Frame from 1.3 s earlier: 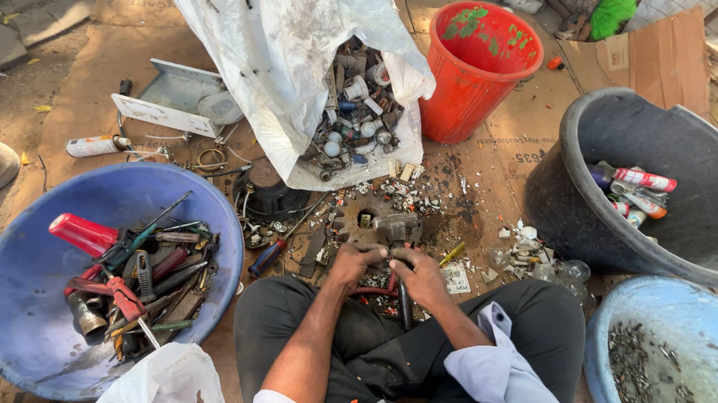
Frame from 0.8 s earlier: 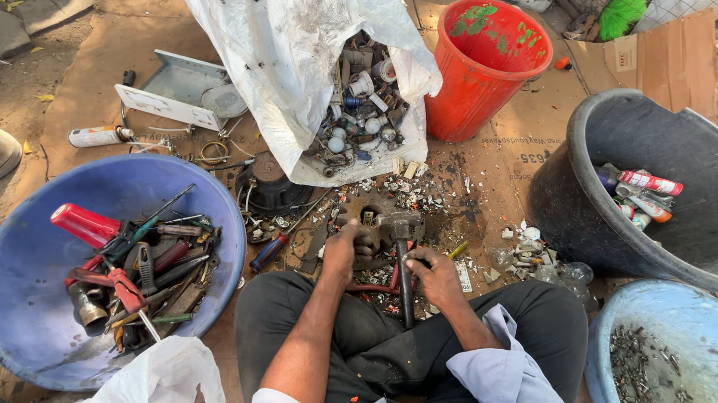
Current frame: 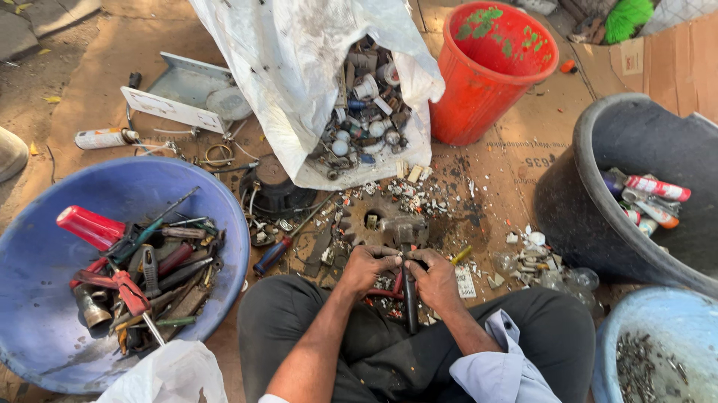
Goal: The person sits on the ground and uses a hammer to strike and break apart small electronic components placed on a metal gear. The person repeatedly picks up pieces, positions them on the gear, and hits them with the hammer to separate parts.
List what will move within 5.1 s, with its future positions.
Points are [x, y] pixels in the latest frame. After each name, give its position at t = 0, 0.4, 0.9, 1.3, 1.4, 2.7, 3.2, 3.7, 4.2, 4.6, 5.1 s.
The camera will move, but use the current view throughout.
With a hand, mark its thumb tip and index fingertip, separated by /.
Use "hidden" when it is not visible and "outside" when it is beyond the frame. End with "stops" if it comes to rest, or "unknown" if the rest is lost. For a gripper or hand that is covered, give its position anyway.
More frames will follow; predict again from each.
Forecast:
small white electrical switch component: [402, 256] hidden hidden hidden hidden [394, 271] [402, 270] [404, 256] [388, 286] [388, 288] hidden
left hand: [399, 260]/[399, 256] [270, 238]/[263, 234] [278, 229]/[273, 227] [271, 232]/[265, 230] [264, 234]/[259, 231] [387, 279]/[388, 265] [380, 266]/[379, 265] [387, 272]/[383, 268] [366, 237]/[356, 241] [362, 235]/[358, 236] [385, 254]/[397, 261]
right hand: [408, 262]/[411, 253] [307, 211]/[308, 205] [278, 192]/[278, 188] [287, 196]/[289, 191] [300, 203]/[304, 196] [400, 267]/[394, 260] [414, 264]/[398, 259] [402, 267]/[403, 241] [375, 286]/[386, 292] [376, 287]/[383, 274] [390, 277]/[395, 242]

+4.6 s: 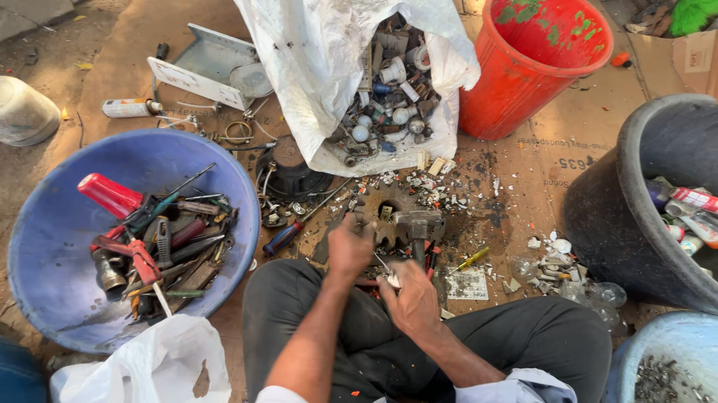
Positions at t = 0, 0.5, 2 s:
small white electrical switch component: [394, 280] hidden [362, 236]
small yellow-handled screwdriver: [471, 259] [471, 259] [377, 262]
left hand: [373, 224]/[368, 224] [394, 244]/[406, 253] [359, 219]/[367, 227]
right hand: [381, 278]/[390, 265] [397, 269]/[405, 233] [380, 272]/[373, 266]

